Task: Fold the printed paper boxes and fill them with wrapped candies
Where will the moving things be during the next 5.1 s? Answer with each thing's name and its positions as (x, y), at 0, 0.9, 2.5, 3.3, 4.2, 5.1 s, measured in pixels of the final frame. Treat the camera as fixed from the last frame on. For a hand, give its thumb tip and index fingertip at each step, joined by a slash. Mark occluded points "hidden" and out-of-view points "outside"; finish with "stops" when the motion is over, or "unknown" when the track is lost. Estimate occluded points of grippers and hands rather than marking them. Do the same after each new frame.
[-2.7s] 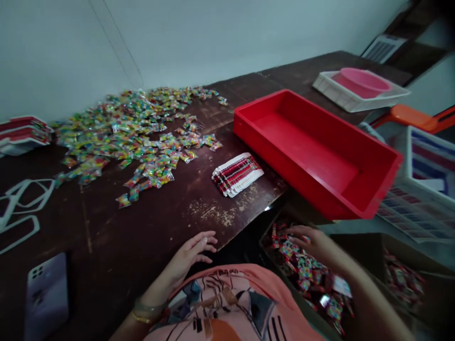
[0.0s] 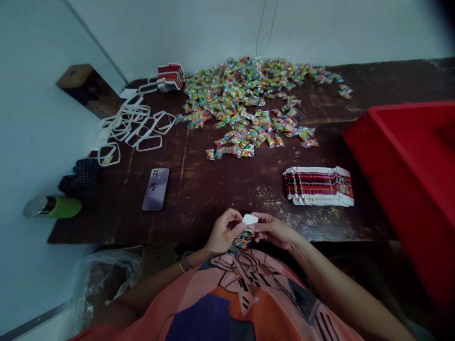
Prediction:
colorful printed candy box: (245, 233) (230, 224) hidden (243, 224) (234, 225) (244, 225)
left hand: (245, 225)/(244, 220) (229, 219)/(232, 206) unknown
right hand: (250, 228)/(247, 225) (235, 225)/(229, 213) (281, 225)/(277, 218) (257, 216)/(250, 210) (242, 213)/(233, 205) (253, 214)/(246, 211)

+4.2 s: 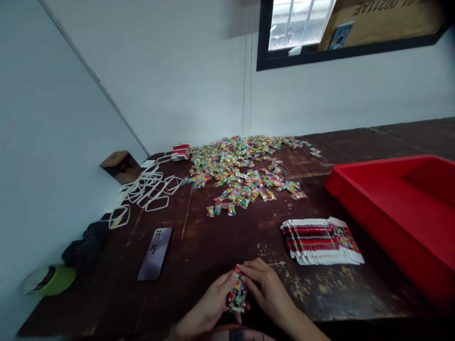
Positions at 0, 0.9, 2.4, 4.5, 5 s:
colorful printed candy box: (237, 293) (248, 292) hidden hidden hidden
colorful printed candy box: hidden hidden hidden (254, 262) (261, 293)
left hand: (238, 272)/(245, 272) (250, 290)/(258, 281) (260, 282)/(257, 272) unknown
right hand: (244, 276)/(234, 266) (255, 277)/(248, 274) (315, 275)/(312, 276) (248, 278)/(255, 268) (268, 293)/(262, 278)

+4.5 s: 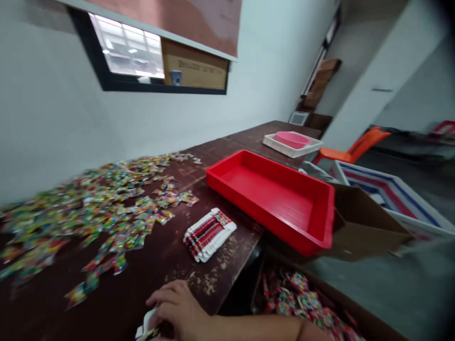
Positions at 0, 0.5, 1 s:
colorful printed candy box: (149, 328) outside (238, 312)
cardboard carton of filled candy boxes: (306, 303) (306, 303) (319, 322)
right hand: outside/(152, 335) outside/(161, 340) outside

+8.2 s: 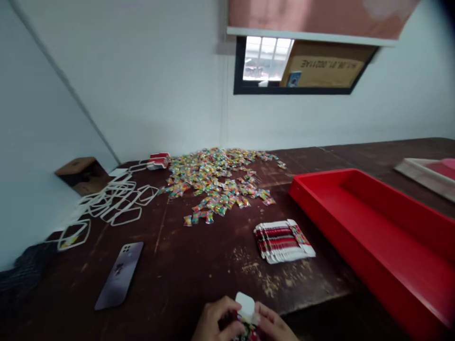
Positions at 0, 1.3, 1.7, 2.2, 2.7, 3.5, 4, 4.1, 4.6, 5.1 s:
colorful printed candy box: (247, 320) (221, 330) (193, 292) (225, 286) (223, 292) (242, 283) (258, 306) (289, 316) hidden hidden
wrapped candy packet: hidden hidden (220, 247) (238, 276) hidden hidden hidden hidden hidden hidden
left hand: (243, 329)/(241, 315) (221, 335)/(229, 304) (196, 296)/(202, 289) (234, 296)/(232, 278) (220, 275)/(231, 286) unknown

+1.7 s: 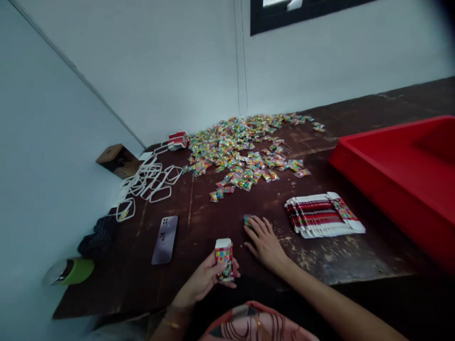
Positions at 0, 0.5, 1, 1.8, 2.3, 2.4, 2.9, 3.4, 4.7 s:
colorful printed candy box: (225, 260) (256, 256) (255, 263) (274, 256) (293, 278) (331, 293) hidden hidden hidden
stack of flat printed boxes: (324, 215) (324, 215) (324, 215) (324, 215) (324, 215) (324, 215) (324, 215) (316, 215) (253, 223)
wrapped candy packet: (247, 221) (270, 250) hidden hidden hidden hidden hidden hidden hidden
left hand: (229, 264)/(233, 258) (265, 267)/(262, 249) (250, 248)/(262, 258) unknown
right hand: (248, 242)/(243, 228) (273, 256)/(270, 251) (267, 255)/(262, 251) (273, 252)/(268, 248) (292, 259)/(285, 253) (337, 280)/(323, 272) (263, 220)/(257, 218) (335, 216)/(344, 210) (268, 270)/(268, 266)

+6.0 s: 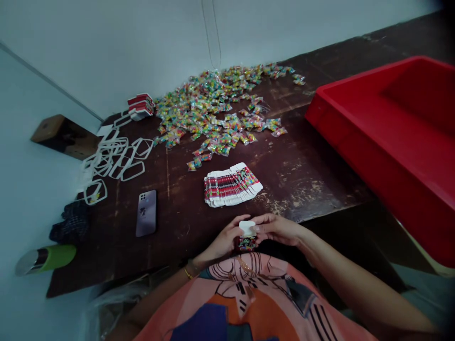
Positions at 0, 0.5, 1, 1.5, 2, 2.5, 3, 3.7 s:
colorful printed candy box: (247, 237) (246, 239) (240, 232) (229, 200) (235, 231) (217, 175) (133, 154) (146, 152)
left hand: (245, 233)/(249, 217) (244, 231)/(252, 217) (239, 231)/(240, 209) (228, 212)/(232, 198) (238, 224)/(244, 215) (210, 178)/(213, 167) (143, 152)/(142, 153) (149, 150)/(152, 150)
right hand: (254, 231)/(245, 229) (246, 228)/(241, 231) (247, 238)/(243, 221) (238, 198)/(236, 199) (234, 214)/(226, 211) (227, 175)/(220, 166) (163, 145)/(156, 141) (214, 126)/(215, 120)

